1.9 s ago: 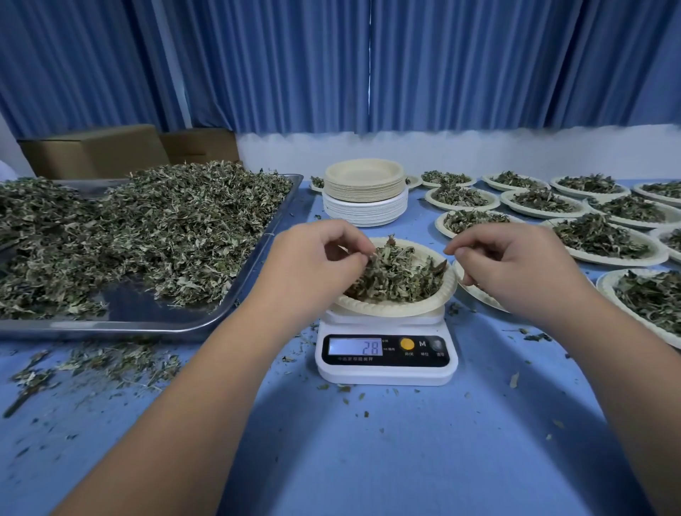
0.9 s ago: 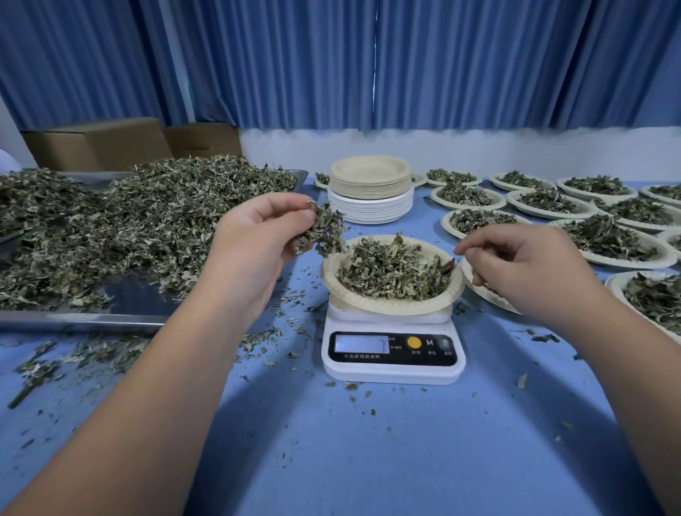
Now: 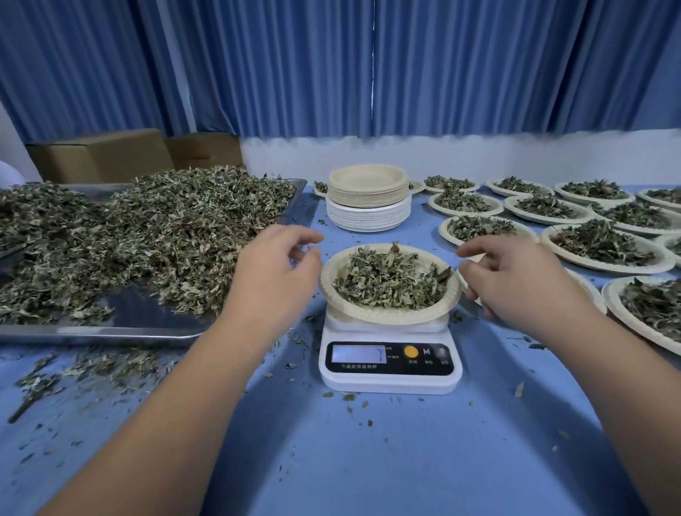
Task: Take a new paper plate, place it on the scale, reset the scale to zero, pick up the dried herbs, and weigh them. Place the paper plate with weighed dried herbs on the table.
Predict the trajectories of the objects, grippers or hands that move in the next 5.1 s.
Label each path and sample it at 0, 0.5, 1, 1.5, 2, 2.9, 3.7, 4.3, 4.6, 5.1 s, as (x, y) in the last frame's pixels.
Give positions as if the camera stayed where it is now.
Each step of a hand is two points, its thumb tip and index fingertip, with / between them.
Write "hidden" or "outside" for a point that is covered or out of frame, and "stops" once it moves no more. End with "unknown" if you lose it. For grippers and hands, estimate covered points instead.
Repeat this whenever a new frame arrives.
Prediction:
beige paper plate: (390, 283) (388, 281) (473, 266) (621, 216) (629, 156) outside outside stops
left hand: (311, 244)/(322, 232) (324, 261)/(328, 256) (376, 266)/(395, 248) (540, 216)/(537, 194) (562, 140)/(572, 136) outside (477, 136)/(486, 138) (302, 176)/(315, 171) (272, 224)/(287, 233) (285, 246)/(279, 257)
right hand: (466, 262)/(453, 255) (450, 278)/(447, 300) (574, 267)/(554, 265) outside outside outside (540, 143)/(534, 145) (418, 187)/(418, 189) (383, 201)/(383, 205) (363, 193)/(370, 170)

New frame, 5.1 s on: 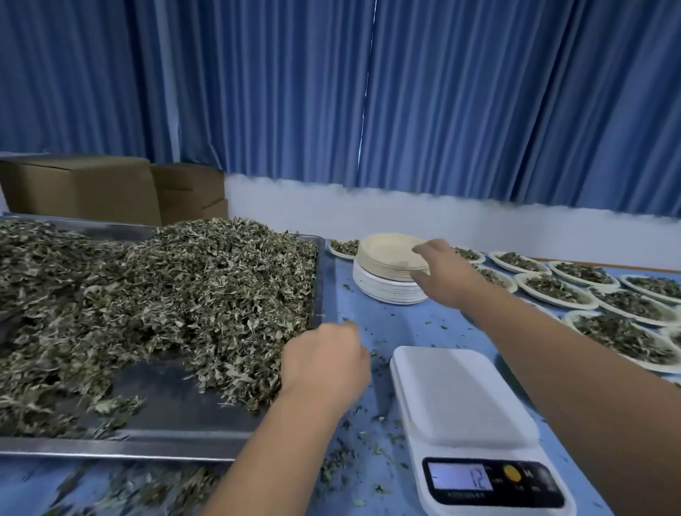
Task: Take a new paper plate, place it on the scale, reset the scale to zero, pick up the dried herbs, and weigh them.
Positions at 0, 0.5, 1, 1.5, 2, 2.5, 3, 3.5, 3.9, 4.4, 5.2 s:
beige paper plate: (395, 251) (393, 250) (393, 249) (395, 246) (407, 270) (447, 369) (456, 382) stops
handful of dried herbs: hidden hidden hidden hidden hidden hidden hidden hidden hidden (286, 314) (482, 363)
left hand: (354, 333)/(348, 345) (356, 338)/(352, 347) (354, 339)/(347, 350) (353, 339)/(347, 353) (356, 340)/(350, 352) (357, 346)/(355, 334) (333, 354)/(296, 348) (324, 371)/(297, 356) (326, 355)/(290, 385) (315, 303)/(313, 320) (544, 370)/(501, 325)
right hand: (411, 272)/(415, 248) (410, 259)/(413, 276) (403, 264)/(406, 275) (405, 250)/(414, 265) (441, 303)/(437, 307) (508, 405)/(489, 404) (530, 389)/(516, 406) (528, 370)/(532, 399) (530, 366)/(529, 396) (533, 358)/(531, 388) (546, 345)/(543, 378)

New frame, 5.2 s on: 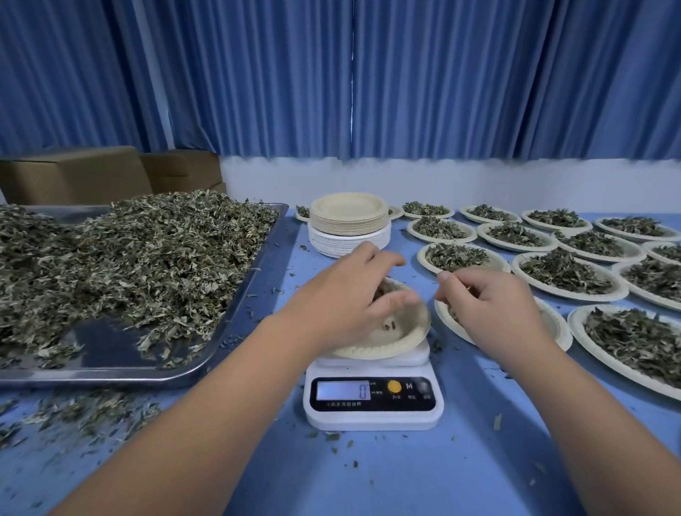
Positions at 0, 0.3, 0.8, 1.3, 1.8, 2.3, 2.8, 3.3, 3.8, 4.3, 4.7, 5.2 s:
handful of dried herbs: (381, 295) (367, 312) (367, 312) (367, 312) (367, 312) (367, 312) (367, 312) (367, 312) (367, 312) hidden hidden hidden
handful of dried herbs: hidden hidden hidden hidden hidden (197, 317) (261, 274) (363, 288) (359, 293) stops
left hand: (417, 291)/(403, 259) (336, 273)/(329, 247) (235, 294)/(225, 306) (233, 300)/(203, 318) (253, 315)/(214, 346) (225, 289)/(204, 311) (268, 223)/(280, 241) (341, 223)/(345, 232) (257, 281)/(258, 277) (268, 283)/(268, 277) (272, 288)/(268, 279) (281, 284)/(282, 277)
right hand: (442, 273)/(438, 304) (443, 273)/(441, 305) (445, 276)/(438, 307) (440, 280)/(438, 314) (437, 282)/(433, 314) (440, 281)/(438, 314) (441, 276)/(438, 309) (442, 274)/(436, 305) (439, 279)/(432, 308) (415, 276)/(405, 272) (342, 254)/(349, 244) (381, 263)/(375, 257)

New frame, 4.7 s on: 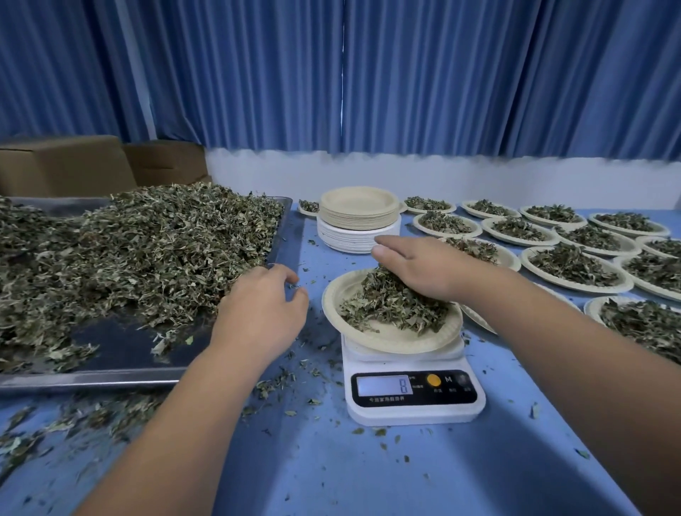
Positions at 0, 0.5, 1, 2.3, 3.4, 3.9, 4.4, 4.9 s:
pinch of dried herbs: hidden hidden hidden hidden hidden hidden (221, 312) (252, 256)
left hand: (300, 283)/(293, 274) (312, 279)/(310, 272) (345, 261)/(357, 255) (388, 239)/(395, 233) (208, 270)/(210, 259) (232, 271)/(235, 261) (221, 320)/(226, 307) (252, 258)/(248, 244)
right hand: (372, 248)/(373, 238) (414, 257)/(405, 251) (487, 253)/(471, 255) (494, 255)/(476, 260) (484, 267)/(467, 271) (470, 276)/(458, 283) stops

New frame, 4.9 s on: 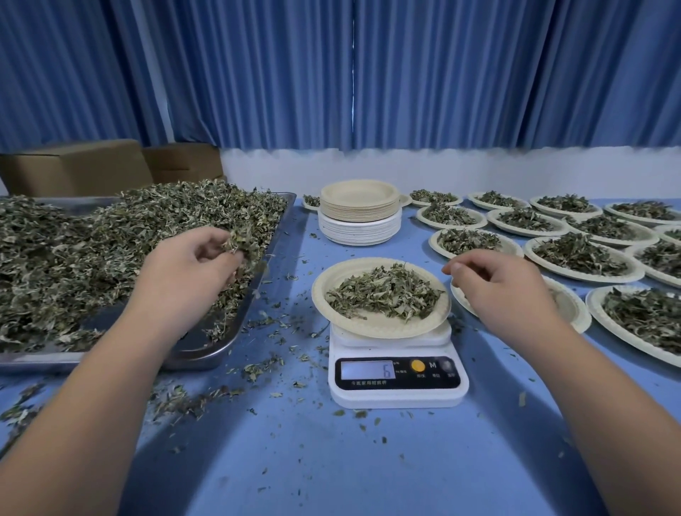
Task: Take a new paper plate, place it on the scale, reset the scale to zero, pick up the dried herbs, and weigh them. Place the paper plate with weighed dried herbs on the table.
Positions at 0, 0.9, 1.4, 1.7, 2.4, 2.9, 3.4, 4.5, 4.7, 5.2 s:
beige paper plate: (381, 297) (381, 297) (381, 297) (381, 297) (381, 297) (381, 297) (380, 298) outside outside outside
left hand: (241, 246)/(237, 233) (241, 268)/(250, 256) (226, 302)/(246, 278) (220, 303)/(256, 273) (215, 314)/(237, 329) (230, 283)/(247, 271) (334, 273)/(317, 252) outside outside outside
right hand: (454, 262)/(443, 273) (455, 264)/(443, 275) (458, 265)/(446, 276) (456, 266)/(444, 277) (461, 265)/(447, 274) (462, 265)/(449, 273) (449, 280)/(455, 317) outside outside outside

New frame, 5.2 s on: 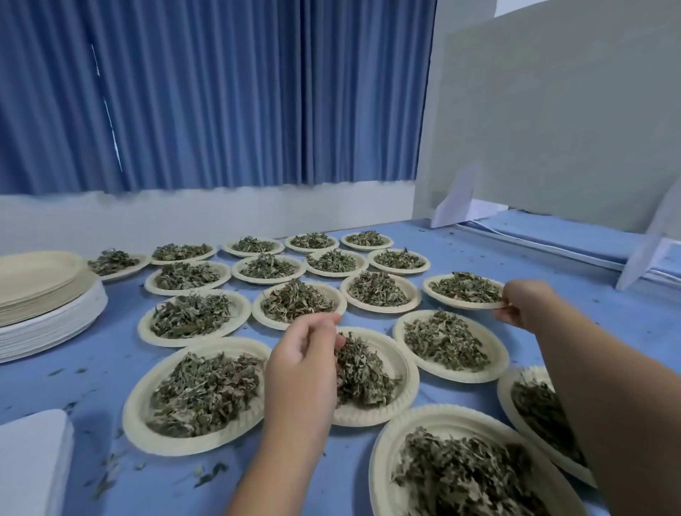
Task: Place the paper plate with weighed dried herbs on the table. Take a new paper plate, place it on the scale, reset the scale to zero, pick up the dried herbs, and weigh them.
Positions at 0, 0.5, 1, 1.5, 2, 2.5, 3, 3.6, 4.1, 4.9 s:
beige paper plate: (467, 290) (460, 292) (450, 288) hidden hidden hidden hidden hidden hidden hidden
beige paper plate: (27, 277) (27, 277) (27, 277) (27, 277) (27, 277) (27, 277) (25, 276) (24, 272) outside outside
left hand: (322, 320)/(342, 313) (312, 324)/(325, 312) (315, 323)/(324, 308) (182, 336)/(201, 326) outside outside outside outside outside outside
right hand: (510, 299)/(509, 305) (486, 274)/(491, 282) (479, 289)/(480, 290) (320, 271)/(315, 276) (3, 357)/(5, 380) outside outside outside outside outside

